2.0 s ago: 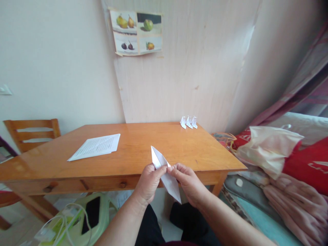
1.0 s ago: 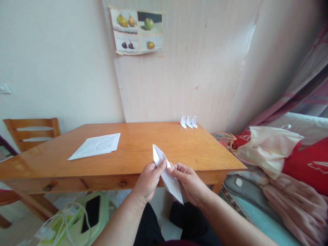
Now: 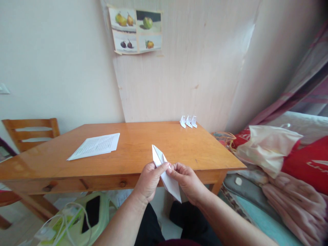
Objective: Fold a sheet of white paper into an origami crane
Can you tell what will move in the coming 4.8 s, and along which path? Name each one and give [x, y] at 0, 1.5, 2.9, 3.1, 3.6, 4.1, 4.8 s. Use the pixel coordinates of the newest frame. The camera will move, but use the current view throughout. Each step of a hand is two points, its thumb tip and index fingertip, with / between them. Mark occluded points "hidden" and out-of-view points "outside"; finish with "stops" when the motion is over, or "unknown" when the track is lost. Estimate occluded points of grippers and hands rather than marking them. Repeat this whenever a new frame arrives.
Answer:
left hand: [169, 163]/[169, 167] [169, 163]/[165, 165] [166, 159]/[164, 158] [164, 158]/[165, 159] [164, 158]/[164, 159] [164, 158]/[163, 158] [159, 157]/[161, 157]

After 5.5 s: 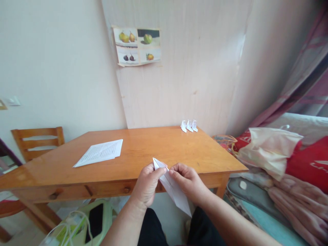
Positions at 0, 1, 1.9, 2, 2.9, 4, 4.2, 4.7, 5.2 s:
folded white paper: [172, 187] [174, 193] [173, 192] [175, 190] [171, 175] [169, 170] [171, 171] [174, 169] [175, 170]
left hand: [167, 168]/[167, 168] [168, 169]/[166, 173] [168, 167]/[167, 173] [167, 164]/[168, 173] [170, 171]/[171, 172] [169, 172]/[165, 169] [169, 172]/[167, 169] [172, 177]/[170, 172] [171, 177]/[169, 170]

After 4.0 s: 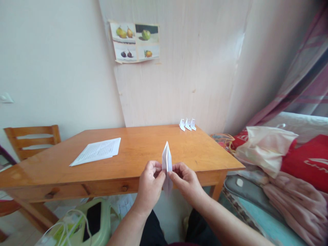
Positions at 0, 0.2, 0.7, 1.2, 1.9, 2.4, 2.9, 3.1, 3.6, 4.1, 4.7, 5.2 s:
folded white paper: [167, 168] [169, 169] [172, 167] [173, 168] [178, 171] [177, 173] [178, 178] [177, 182] [172, 180] [164, 171] [163, 174] [164, 171]
left hand: [167, 170]/[163, 168] [167, 171]/[165, 168] [170, 176]/[168, 170] [169, 175]/[167, 168] [165, 177]/[168, 174] [164, 177]/[167, 170] [164, 178]/[166, 179] [165, 178]/[167, 179] [165, 179]/[165, 173] [164, 177]/[164, 175] [165, 183]/[169, 174] [166, 180]/[168, 175]
right hand: [169, 172]/[170, 173] [169, 173]/[169, 171] [170, 173]/[172, 172] [172, 175]/[170, 171] [172, 174]/[172, 175] [173, 175]/[173, 175] [173, 178]/[174, 175] [173, 180]/[173, 178] [172, 182]/[170, 180] [169, 180]/[168, 178] [169, 175]/[169, 173] [170, 179]/[168, 179]

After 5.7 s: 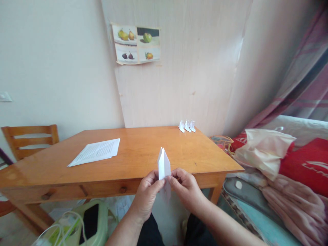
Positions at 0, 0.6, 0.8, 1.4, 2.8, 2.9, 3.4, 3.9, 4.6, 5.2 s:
folded white paper: [165, 173] [166, 179] [167, 180] [165, 179] [165, 176] [165, 175] [161, 170] [164, 175] [167, 178] [167, 179]
right hand: [169, 178]/[170, 183] [170, 175]/[174, 181] [170, 175]/[174, 180] [169, 178]/[170, 178] [170, 183]/[169, 182] [169, 181]/[167, 181] [166, 184]/[165, 181] [171, 177]/[170, 177] [171, 175]/[173, 180] [171, 174]/[176, 181]

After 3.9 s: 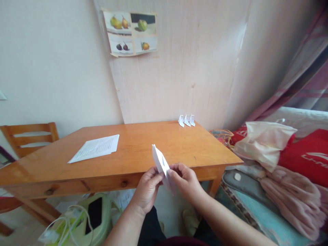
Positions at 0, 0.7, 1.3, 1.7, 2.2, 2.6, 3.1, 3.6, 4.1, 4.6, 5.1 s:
folded white paper: [163, 169] [166, 172] [166, 173] [167, 173] [166, 176] [166, 177] [167, 174] [168, 173] [166, 172] [165, 158] [166, 154]
left hand: [165, 173]/[166, 171] [167, 172]/[169, 168] [165, 170]/[170, 169] [167, 171]/[169, 171] [166, 173]/[168, 173] [165, 173]/[168, 172] [167, 174]/[169, 168] [173, 180]/[171, 169] [165, 170]/[162, 162] [165, 155]/[167, 153] [170, 151]/[170, 149]
right hand: [170, 171]/[169, 171] [170, 169]/[172, 174] [170, 168]/[175, 175] [171, 169]/[174, 175] [170, 172]/[171, 175] [170, 173]/[172, 176] [171, 172]/[172, 174] [172, 172]/[171, 173] [171, 169]/[170, 169] [171, 156]/[169, 154] [178, 153]/[172, 148]

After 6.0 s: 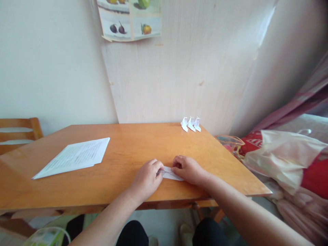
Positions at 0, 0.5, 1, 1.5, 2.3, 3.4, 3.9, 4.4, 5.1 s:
folded white paper: [170, 174] [169, 174] [168, 173] [168, 174] [168, 174] [169, 174] [167, 169] [157, 158] [152, 137]
left hand: [161, 172]/[163, 174] [161, 173]/[167, 175] [161, 174]/[168, 175] [161, 174]/[166, 175] [162, 174]/[167, 176] [162, 172]/[166, 164] [161, 168]/[155, 148] [158, 157]/[160, 158] [149, 135]/[151, 133]
right hand: [175, 169]/[176, 169] [176, 169]/[175, 170] [173, 174]/[173, 176] [174, 178]/[174, 180] [177, 180]/[174, 180] [174, 169]/[176, 172] [172, 168]/[174, 169] [158, 156]/[163, 159] [164, 140]/[163, 150]

